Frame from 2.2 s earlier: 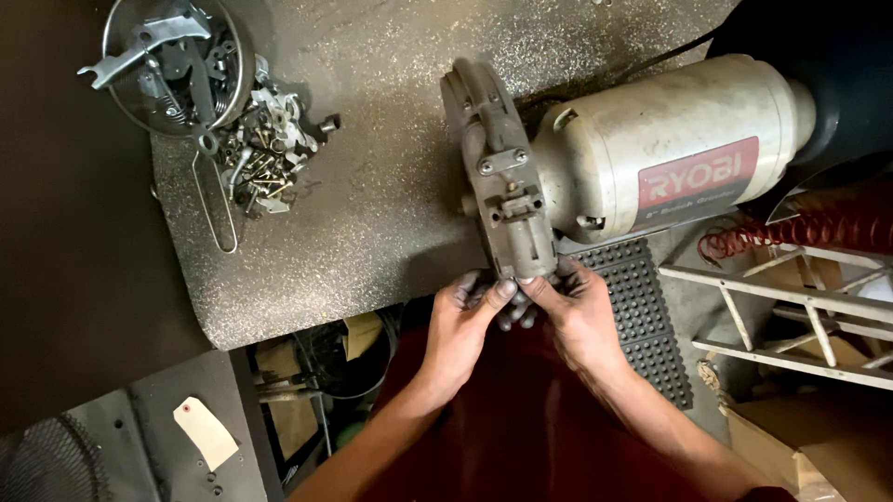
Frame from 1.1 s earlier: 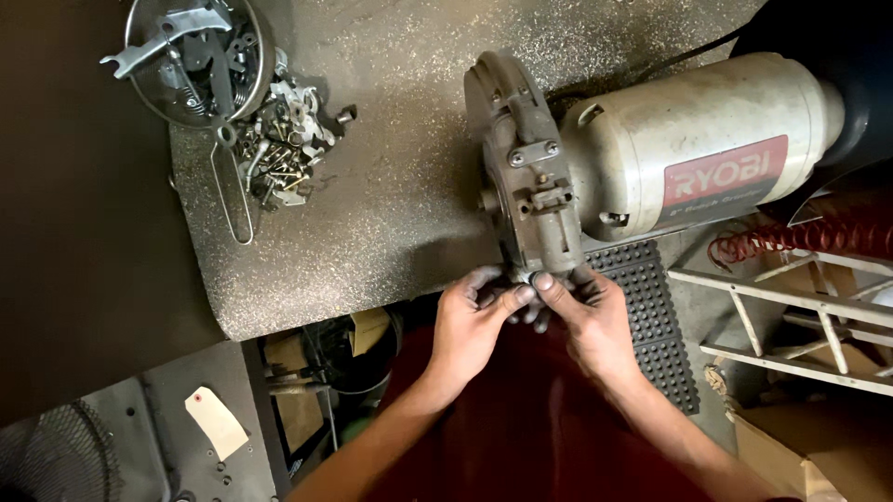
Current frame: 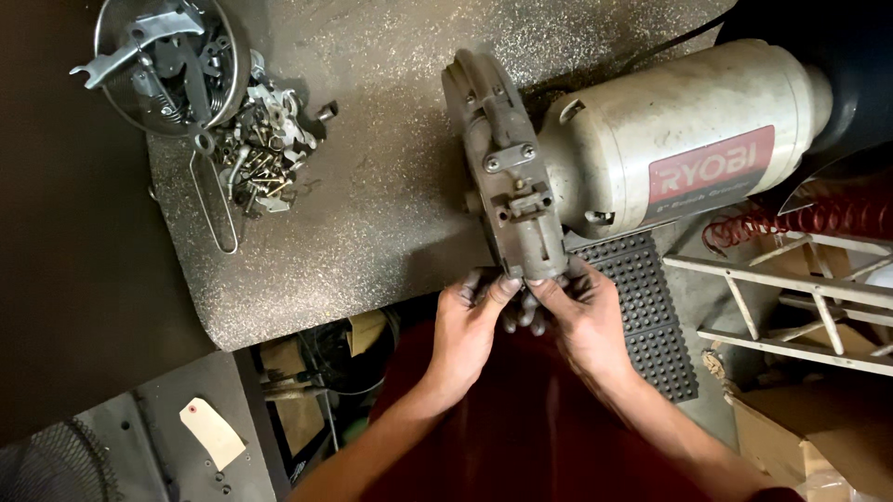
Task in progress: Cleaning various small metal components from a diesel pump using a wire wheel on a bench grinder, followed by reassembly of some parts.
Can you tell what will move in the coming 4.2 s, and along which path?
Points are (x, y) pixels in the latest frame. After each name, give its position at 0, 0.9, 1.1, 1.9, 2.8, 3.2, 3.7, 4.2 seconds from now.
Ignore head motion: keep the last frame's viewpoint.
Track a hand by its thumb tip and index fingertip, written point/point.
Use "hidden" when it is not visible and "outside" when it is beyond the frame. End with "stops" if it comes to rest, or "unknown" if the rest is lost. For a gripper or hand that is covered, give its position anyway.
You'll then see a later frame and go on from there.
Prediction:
small round silver metal cap fitting: (523, 282) (521, 278) (529, 277) (522, 282) (520, 286) (504, 278) (515, 276) (521, 277)
left hand: (521, 274)/(522, 293) (518, 273)/(519, 295) (522, 281)/(527, 305) (514, 283)/(516, 286) (518, 296)/(509, 287) (498, 285)/(495, 284) (506, 276)/(510, 285) (527, 292)/(528, 293)

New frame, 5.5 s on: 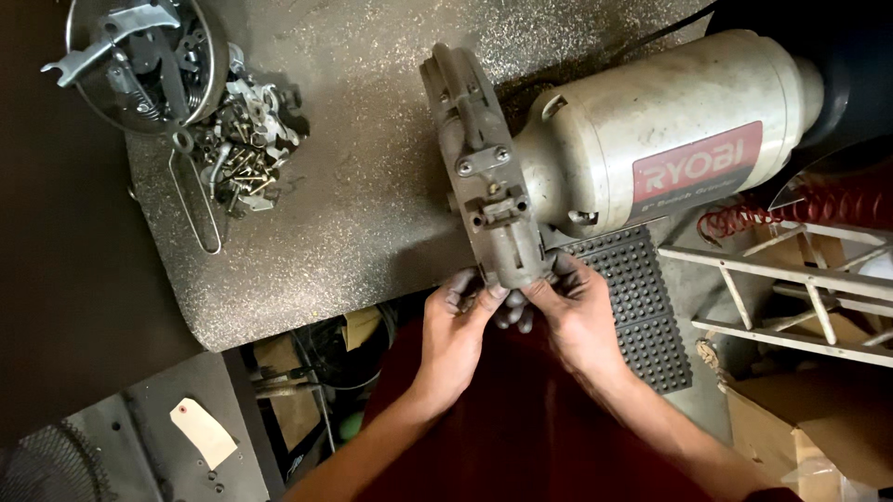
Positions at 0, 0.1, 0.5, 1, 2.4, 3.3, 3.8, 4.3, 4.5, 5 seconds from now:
left hand: (503, 281)/(506, 287) (507, 281)/(510, 287) (501, 272)/(507, 282) (490, 276)/(506, 302) (500, 273)/(514, 298) (497, 268)/(509, 299) (502, 275)/(516, 298) (495, 271)/(521, 300) (489, 273)/(518, 294) (495, 267)/(516, 285)

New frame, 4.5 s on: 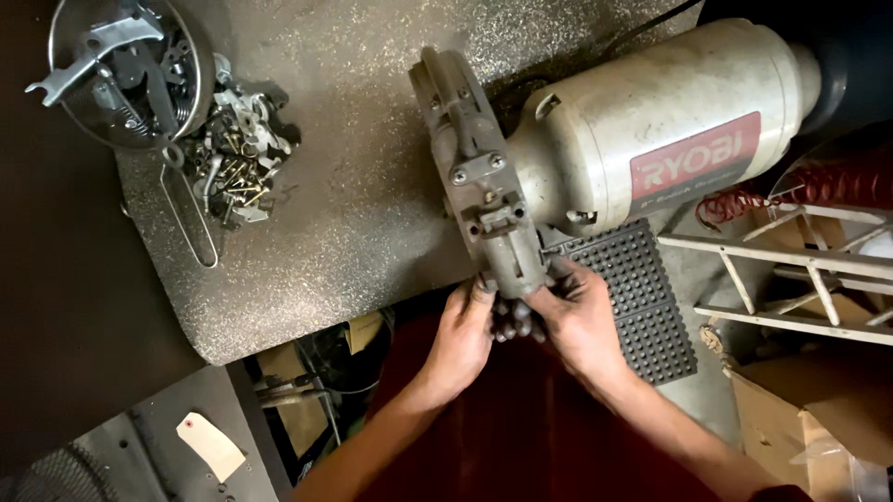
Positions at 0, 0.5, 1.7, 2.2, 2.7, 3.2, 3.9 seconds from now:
small round silver metal cap fitting: hidden (502, 289) (485, 295) (496, 299) (486, 277) (484, 280) (496, 280)
left hand: (489, 274)/(520, 293) (496, 270)/(518, 286) (492, 312)/(477, 282) (482, 318)/(483, 289) (473, 289)/(473, 296) (474, 289)/(473, 292) (490, 286)/(488, 292)
right hand: (514, 280)/(518, 287) (522, 281)/(527, 291) (506, 300)/(503, 302) (498, 326)/(509, 288) (484, 292)/(486, 296) (485, 294)/(493, 295) (500, 287)/(506, 292)

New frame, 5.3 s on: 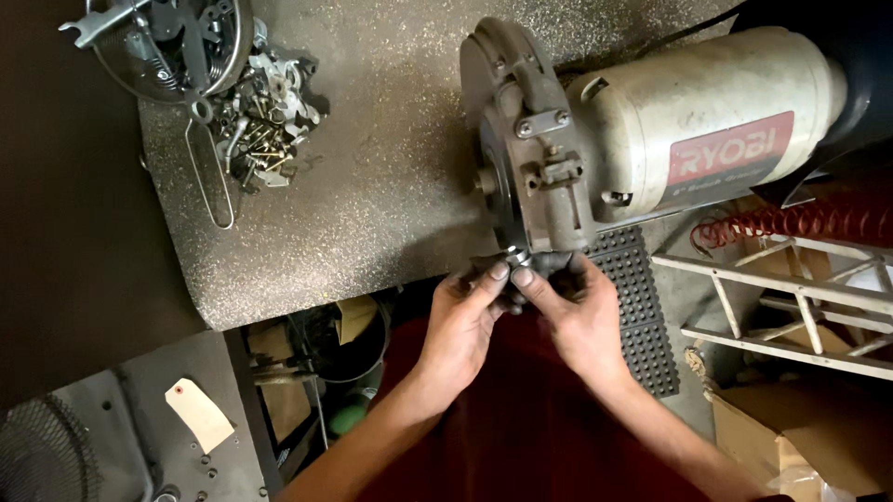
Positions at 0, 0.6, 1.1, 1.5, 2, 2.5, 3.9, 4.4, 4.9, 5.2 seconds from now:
small round silver metal cap fitting: (518, 258) (520, 256) (529, 273) (519, 260) (514, 252) (524, 261) (541, 270) (519, 263) (515, 255) (542, 272)
left hand: (510, 265)/(512, 268) (512, 260)/(512, 262) (519, 280)/(526, 275) (507, 261)/(511, 265) (508, 249)/(503, 260) (514, 256)/(515, 262) (533, 278)/(530, 271) (503, 271)/(506, 265) (502, 260)/(492, 263) (517, 277)/(518, 265)
right hand: (518, 275)/(529, 270) (521, 273)/(540, 274) (526, 300)/(560, 267) (516, 275)/(525, 269) (515, 264)/(525, 270) (522, 283)/(537, 271) (533, 293)/(570, 271) (518, 279)/(526, 271) (514, 268)/(525, 276) (544, 299)/(556, 264)

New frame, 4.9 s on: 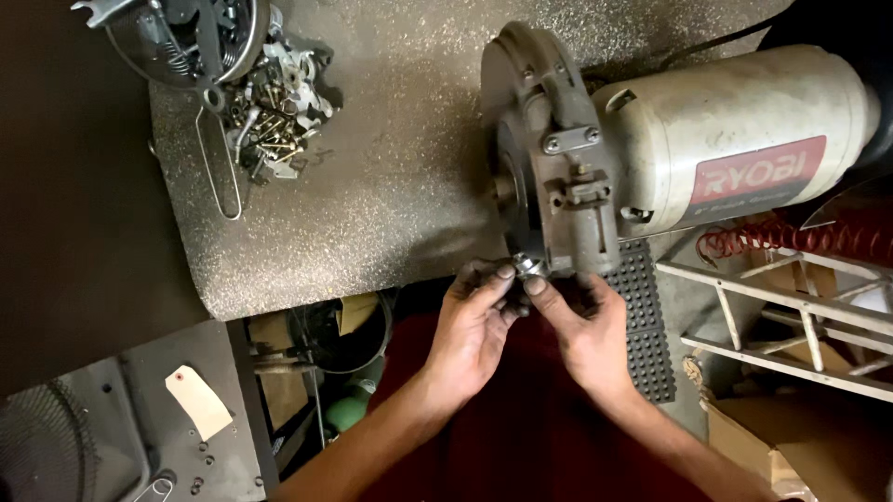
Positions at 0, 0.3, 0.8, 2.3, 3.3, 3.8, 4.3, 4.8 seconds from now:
small round silver metal cap fitting: (527, 265) (556, 285) (570, 341) (415, 303) (526, 262) (532, 268) (531, 289) (522, 262)
left hand: (513, 269)/(503, 271) (530, 289)/(531, 276) (547, 355)/(541, 322) (387, 324)/(401, 272) (529, 265)/(527, 253) (534, 264)/(532, 254) (529, 308)/(518, 276) (524, 265)/(517, 248)
right hand: (526, 279)/(536, 287) (555, 312)/(570, 277) (551, 362)/(574, 310) (423, 330)/(444, 286) (527, 259)/(535, 269) (537, 260)/(543, 267) (541, 308)/(538, 288) (532, 261)/(526, 287)

